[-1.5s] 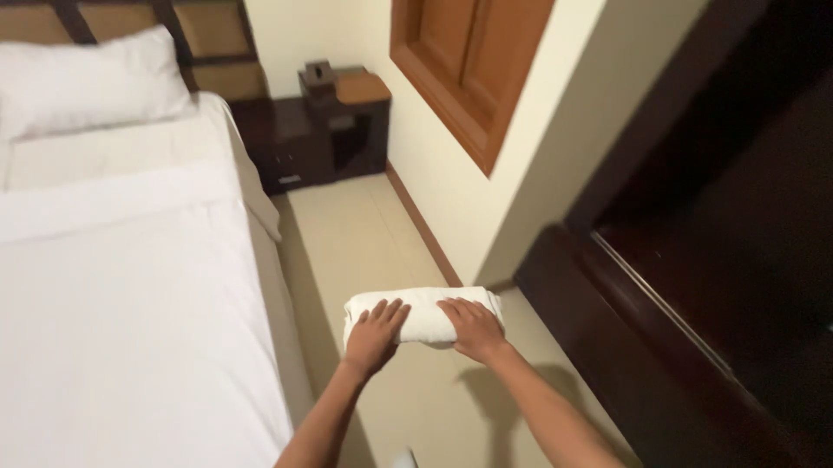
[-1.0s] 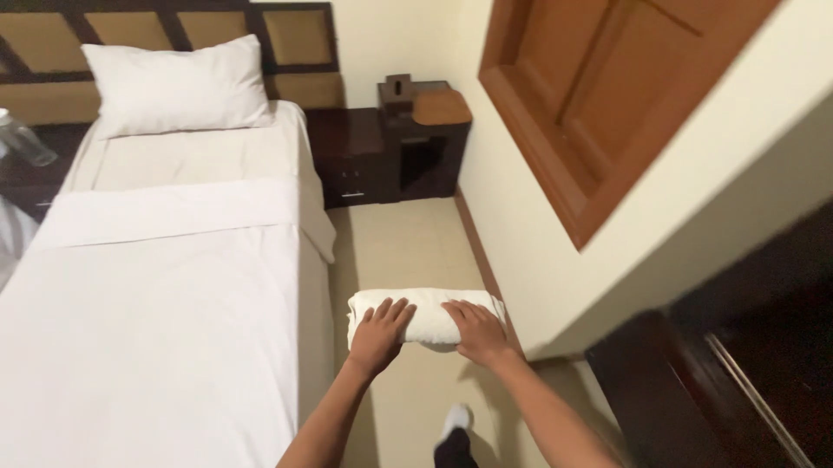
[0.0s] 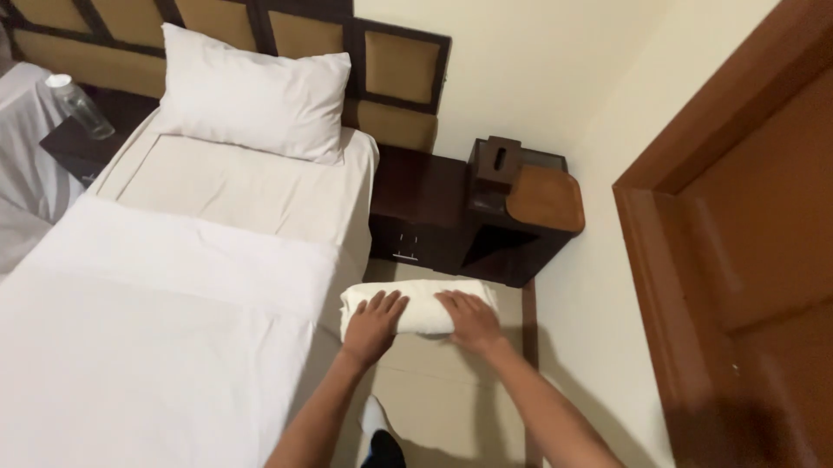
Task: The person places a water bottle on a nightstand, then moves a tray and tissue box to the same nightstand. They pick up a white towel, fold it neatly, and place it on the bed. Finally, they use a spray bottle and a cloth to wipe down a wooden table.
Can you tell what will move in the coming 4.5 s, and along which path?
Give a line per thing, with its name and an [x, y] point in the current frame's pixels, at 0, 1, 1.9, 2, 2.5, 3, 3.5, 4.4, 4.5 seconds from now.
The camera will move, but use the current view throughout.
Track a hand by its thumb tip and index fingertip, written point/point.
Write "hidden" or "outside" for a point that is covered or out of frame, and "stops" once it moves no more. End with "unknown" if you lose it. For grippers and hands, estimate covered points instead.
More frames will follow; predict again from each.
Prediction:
folded white towel: [419, 307] [242, 326] [207, 363] [204, 366] [222, 368] stops
left hand: [389, 330]/[403, 302] [239, 352]/[228, 330] [233, 395]/[206, 370] [236, 390]/[201, 369] [259, 319]/[223, 302] [324, 242]/[299, 208] [456, 192]/[449, 161] [490, 190]/[497, 175] [487, 185]/[493, 170]
right hand: [450, 336]/[438, 295] [281, 309]/[246, 306] [253, 355]/[212, 348] [254, 362]/[207, 351] [270, 323]/[236, 306] [330, 239]/[305, 218] [461, 187]/[449, 160] [524, 214]/[532, 202] [512, 210]/[519, 198]

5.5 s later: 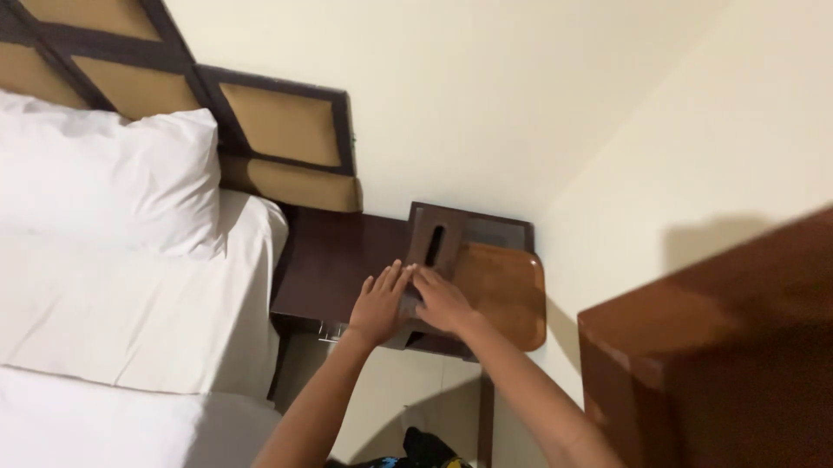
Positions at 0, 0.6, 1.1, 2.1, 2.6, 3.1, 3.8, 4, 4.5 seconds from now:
left hand: [406, 314]/[407, 268] [384, 446]/[395, 393] outside outside unknown
right hand: [417, 306]/[412, 271] [402, 432]/[409, 385] outside outside unknown

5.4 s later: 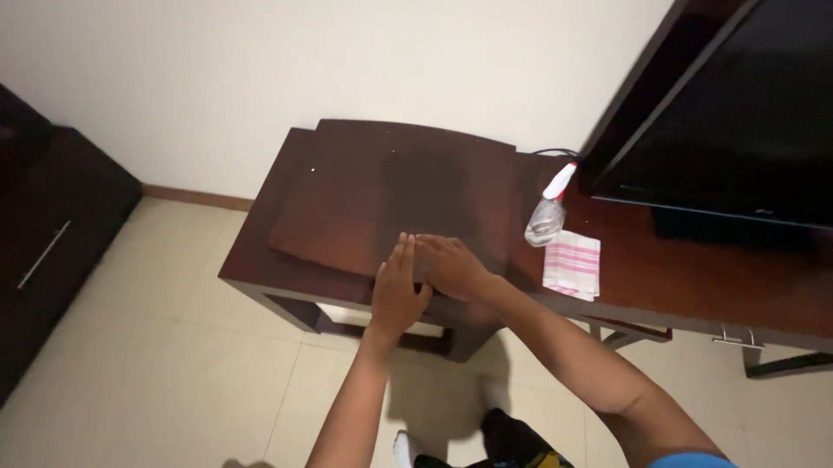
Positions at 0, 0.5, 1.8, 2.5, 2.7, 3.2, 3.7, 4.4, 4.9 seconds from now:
clear spray bottle with white and red trigger: [549, 212] [549, 212] [554, 207] [539, 210] [544, 208] [546, 209] [541, 242] [574, 211] [571, 203]
left hand: [426, 282]/[408, 235] [533, 255]/[517, 211] [555, 234]/[546, 196] [548, 218]/[528, 192] [556, 214]/[533, 191] [564, 213]/[542, 188] [558, 256]/[535, 229] [578, 225]/[559, 202] [584, 213]/[561, 186]
right hand: [427, 272]/[413, 243] [529, 227]/[516, 198] [540, 219]/[536, 190] [523, 210]/[513, 194] [524, 209]/[518, 199] [527, 208]/[523, 205] [530, 247]/[519, 239] [561, 217]/[546, 197] [558, 203]/[550, 194]

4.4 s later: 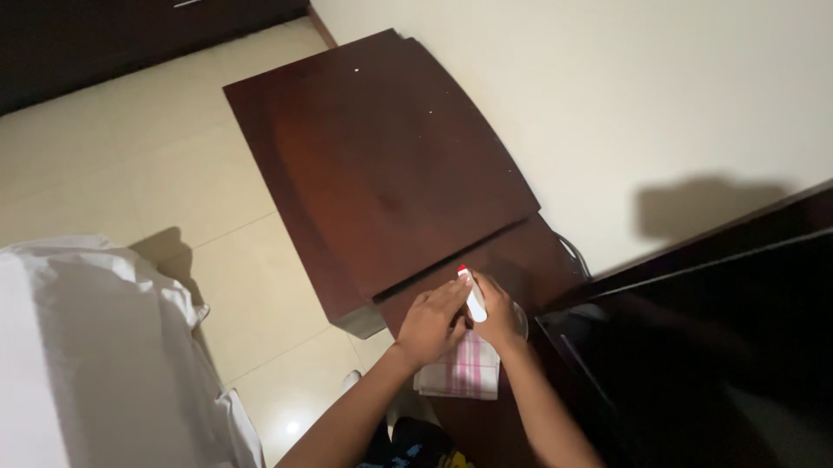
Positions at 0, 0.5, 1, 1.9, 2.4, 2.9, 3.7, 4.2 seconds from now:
clear spray bottle with white and red trigger: [478, 307] [491, 300] [399, 268] [467, 316] [521, 304] [503, 290] [498, 282] [498, 282]
pink and white checked cloth: [459, 368] [459, 368] [459, 368] [459, 368] [459, 368] [459, 362] [427, 351] [367, 256]
left hand: [462, 321]/[467, 282] [478, 317]/[485, 271] [389, 290]/[381, 240] [454, 323]/[459, 287] [477, 355]/[483, 302] [443, 397]/[452, 339] [410, 355]/[417, 337] [368, 313]/[357, 270]
right hand: [463, 300]/[469, 269] [479, 287]/[483, 272] [395, 266]/[387, 248] [459, 310]/[457, 286] [510, 290]/[527, 266] [489, 286]/[514, 266] [440, 366]/[439, 342] [371, 310]/[373, 268]

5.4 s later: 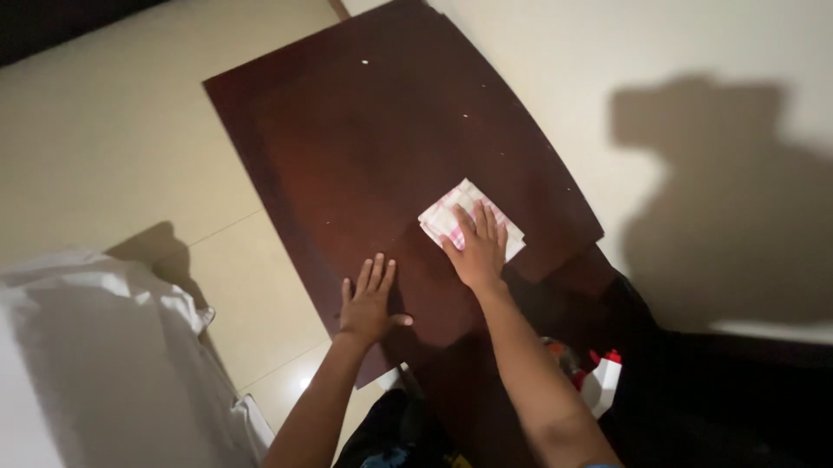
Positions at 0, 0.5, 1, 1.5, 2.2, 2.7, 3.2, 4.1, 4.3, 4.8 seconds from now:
pink and white checked cloth: [471, 226] [530, 204] [533, 212] [412, 245] [456, 190] [527, 163] [487, 160] [398, 268] [454, 243] [513, 247]
left hand: [413, 324]/[391, 260] [410, 324]/[390, 258] [411, 323]/[389, 258] [410, 324]/[344, 262] [408, 322]/[356, 248] [405, 320]/[356, 248] [405, 321]/[356, 248] [369, 298]/[342, 265] [395, 294]/[377, 263] [383, 332]/[376, 262]
right hand: [444, 239]/[457, 206] [503, 204]/[523, 177] [501, 210]/[532, 186] [384, 268]/[396, 228] [434, 204]/[442, 172] [503, 161]/[525, 136] [457, 162]/[481, 133] [385, 302]/[369, 264] [437, 260]/[441, 230] [492, 253]/[509, 223]

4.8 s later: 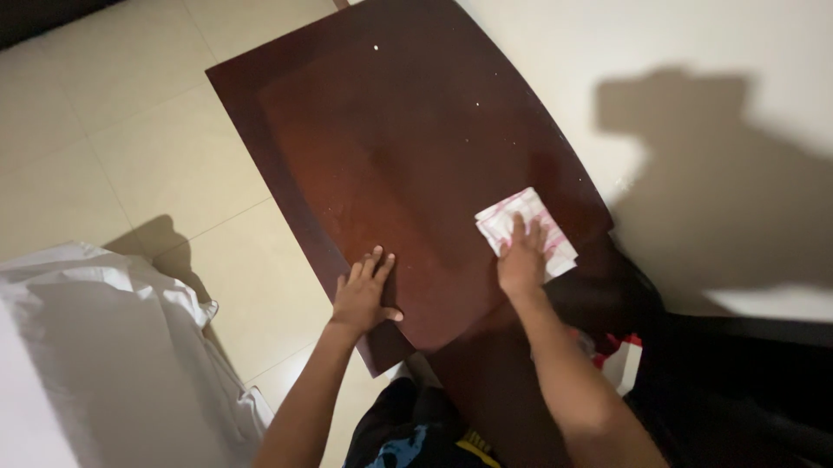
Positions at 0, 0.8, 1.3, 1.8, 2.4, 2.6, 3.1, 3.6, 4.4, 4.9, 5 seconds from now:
pink and white checked cloth: [526, 237] [445, 285] [398, 230] [395, 217] [404, 154] [381, 159] [298, 146] [371, 159] [374, 98] [387, 72] [387, 69]
left hand: [399, 322]/[391, 253] [394, 321]/[383, 255] [324, 267]/[319, 217] [286, 180]/[295, 156] [327, 115]/[348, 95] [335, 115]/[362, 99] [330, 99]/[353, 97] [327, 90]/[357, 90] [333, 112]/[372, 114] [357, 70]/[384, 80] [356, 73]/[386, 82]
right hand: [504, 244]/[521, 214] [427, 305]/[427, 267] [371, 243]/[381, 207] [366, 228]/[387, 186] [375, 158]/[402, 128] [351, 162]/[383, 134] [273, 146]/[311, 125] [352, 144]/[391, 141] [349, 141]/[371, 149] [356, 142]/[370, 159] [359, 131]/[372, 152]

